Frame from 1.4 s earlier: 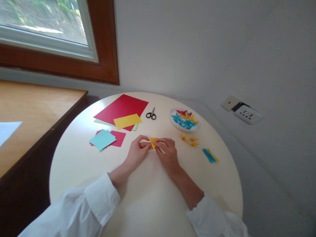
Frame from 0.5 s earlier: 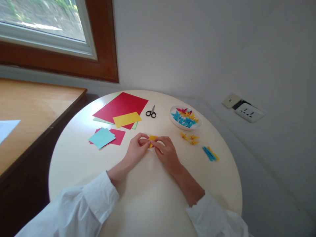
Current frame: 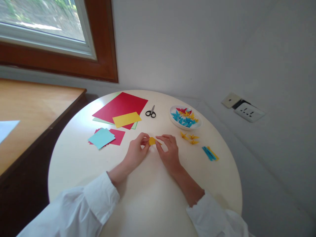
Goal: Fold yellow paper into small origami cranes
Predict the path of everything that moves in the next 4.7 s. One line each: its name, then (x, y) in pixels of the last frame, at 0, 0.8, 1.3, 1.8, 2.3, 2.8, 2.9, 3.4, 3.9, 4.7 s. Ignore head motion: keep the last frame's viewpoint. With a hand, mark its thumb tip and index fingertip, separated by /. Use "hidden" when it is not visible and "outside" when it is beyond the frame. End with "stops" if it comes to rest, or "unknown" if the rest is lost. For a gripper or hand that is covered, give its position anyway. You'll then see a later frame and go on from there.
yellow origami paper crane: (152, 141) (153, 143) (153, 142) (157, 138) (158, 136) (157, 136) (157, 136) (156, 138) stops
right hand: (157, 141)/(155, 138) (156, 143)/(155, 145) (156, 143)/(154, 145) (164, 139)/(161, 140) (161, 139)/(160, 139) (160, 140)/(160, 141) (161, 139)/(160, 141) (159, 141)/(158, 141) (158, 141)/(157, 141) (159, 141)/(159, 145)

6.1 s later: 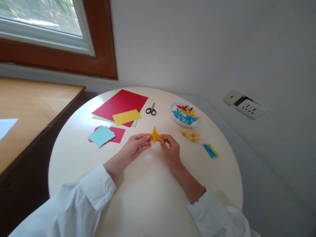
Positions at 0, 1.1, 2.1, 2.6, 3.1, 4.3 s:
yellow origami paper crane: (155, 136) (158, 138) (161, 146) stops
left hand: (151, 138)/(152, 137) (153, 136)/(153, 137) (157, 146)/(158, 148) (157, 146)/(156, 148) (157, 145)/(155, 143) (156, 145)/(154, 143)
right hand: (160, 138)/(158, 137) (158, 141)/(165, 127) (159, 148)/(162, 148) stops

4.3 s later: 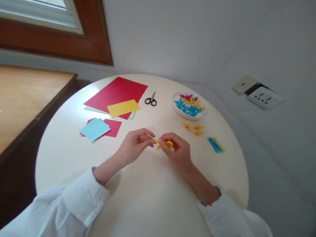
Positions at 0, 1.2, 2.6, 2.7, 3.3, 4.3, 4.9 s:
yellow origami paper crane: (162, 143) (162, 144) (162, 145) (162, 145) (159, 139) (158, 140) (155, 140)
left hand: (156, 141)/(154, 138) (154, 141)/(154, 140) (159, 143)/(158, 146) (159, 143)/(159, 147) (155, 140)/(153, 143) (155, 143)/(155, 146) (152, 142)/(150, 148)

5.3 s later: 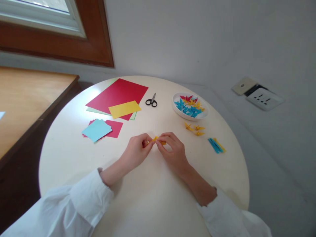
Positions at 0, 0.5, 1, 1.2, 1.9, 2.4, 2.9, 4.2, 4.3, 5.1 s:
left hand: (154, 141)/(151, 148) (150, 139)/(147, 138) (153, 140)/(155, 139) (153, 141)/(154, 142) (154, 142)/(150, 143) (155, 141)/(149, 143) (154, 142)/(149, 142) (156, 142)/(155, 138) (156, 142)/(155, 136) (156, 140)/(154, 142)
right hand: (159, 141)/(157, 142) (161, 140)/(159, 140) (161, 142)/(160, 142) (161, 143)/(160, 144) (159, 143)/(161, 145) (160, 143)/(162, 145) (159, 144)/(162, 146) (158, 141)/(160, 137) (159, 140)/(162, 136) (159, 138)/(159, 135)

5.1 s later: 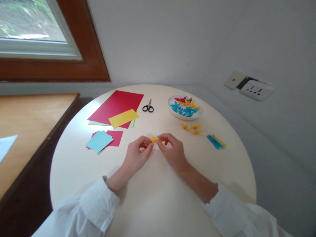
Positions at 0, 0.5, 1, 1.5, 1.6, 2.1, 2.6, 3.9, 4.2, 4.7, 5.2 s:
left hand: (154, 144)/(152, 145) (155, 143)/(149, 141) (154, 144)/(149, 141) (154, 144)/(149, 140) (154, 144)/(149, 141) (154, 143)/(149, 141) (148, 145)/(150, 141) (152, 144)/(151, 139) (154, 147)/(157, 140) (151, 141)/(152, 144) (153, 143)/(153, 145)
right hand: (158, 141)/(157, 139) (157, 142)/(155, 143) (158, 142)/(153, 144) (157, 143)/(153, 145) (157, 143)/(153, 145) (157, 143)/(153, 146) (159, 140)/(159, 141) (157, 142)/(159, 140) (160, 138)/(161, 136) (164, 135)/(162, 134) (155, 146)/(156, 144)

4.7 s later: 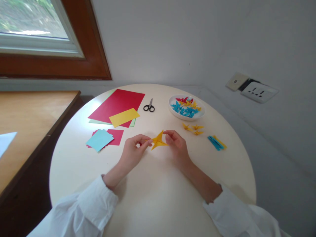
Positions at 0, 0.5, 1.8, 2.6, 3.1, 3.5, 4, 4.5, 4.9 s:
right hand: (165, 134)/(163, 134) (156, 146)/(157, 143) (159, 144)/(159, 145) stops

